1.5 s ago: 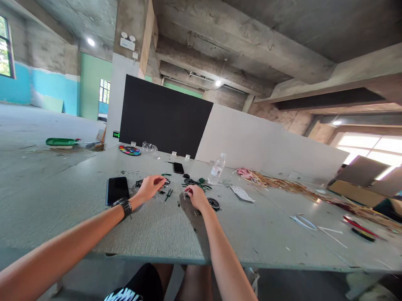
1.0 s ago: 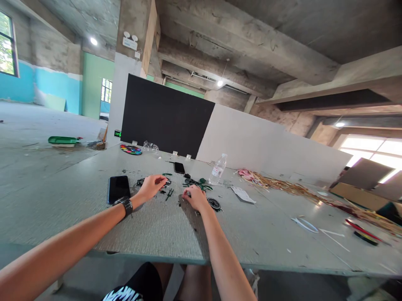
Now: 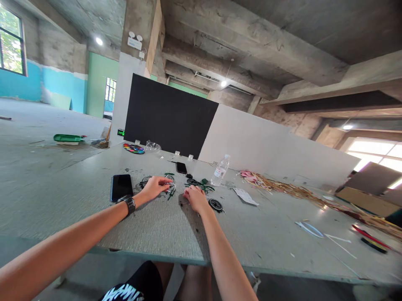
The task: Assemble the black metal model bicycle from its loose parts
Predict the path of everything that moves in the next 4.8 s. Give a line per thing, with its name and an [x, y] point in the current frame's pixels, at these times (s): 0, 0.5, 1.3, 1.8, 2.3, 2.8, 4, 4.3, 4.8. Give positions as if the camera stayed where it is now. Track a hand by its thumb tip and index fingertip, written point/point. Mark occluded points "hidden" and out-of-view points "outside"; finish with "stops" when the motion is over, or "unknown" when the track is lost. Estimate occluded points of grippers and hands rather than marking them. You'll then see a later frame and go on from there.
right hand: [185, 193]/[185, 196] [180, 186]/[178, 187] [176, 186]/[173, 186] [177, 185]/[176, 184] [175, 186]/[177, 184] [177, 185]/[181, 185] [174, 186]/[173, 190] stops

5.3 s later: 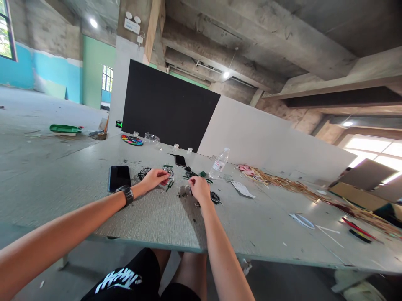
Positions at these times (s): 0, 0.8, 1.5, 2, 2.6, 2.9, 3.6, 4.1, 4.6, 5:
small silver handlebar piece: [168, 181] [168, 181] [168, 180] [168, 181] [169, 181] [169, 181] [170, 184] [170, 189] stops
left hand: [172, 176]/[169, 178] [172, 177]/[170, 178] [172, 177]/[169, 179] [172, 177]/[169, 180] [172, 179]/[169, 181] [173, 180]/[169, 182] [173, 183]/[170, 186] [172, 186]/[170, 190] stops
right hand: [190, 181]/[189, 182] [189, 189]/[188, 187] [194, 189]/[189, 184] [188, 188]/[188, 188] [190, 183]/[189, 184] [189, 183]/[186, 183] [185, 183]/[183, 185] [181, 186]/[179, 187] [177, 188]/[177, 189] [177, 188]/[177, 189]

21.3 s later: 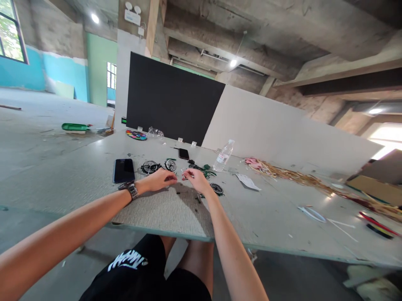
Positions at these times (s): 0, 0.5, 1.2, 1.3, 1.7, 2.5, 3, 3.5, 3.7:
slim dark green bicycle part: [206, 195] [206, 195] [206, 195] [200, 196] [187, 178] [186, 182] stops
left hand: [177, 181]/[177, 183] [178, 175]/[178, 174] [174, 167]/[172, 168] [173, 167]/[172, 168] [165, 159]/[163, 161] [167, 160]/[163, 163] [168, 161]/[164, 164] stops

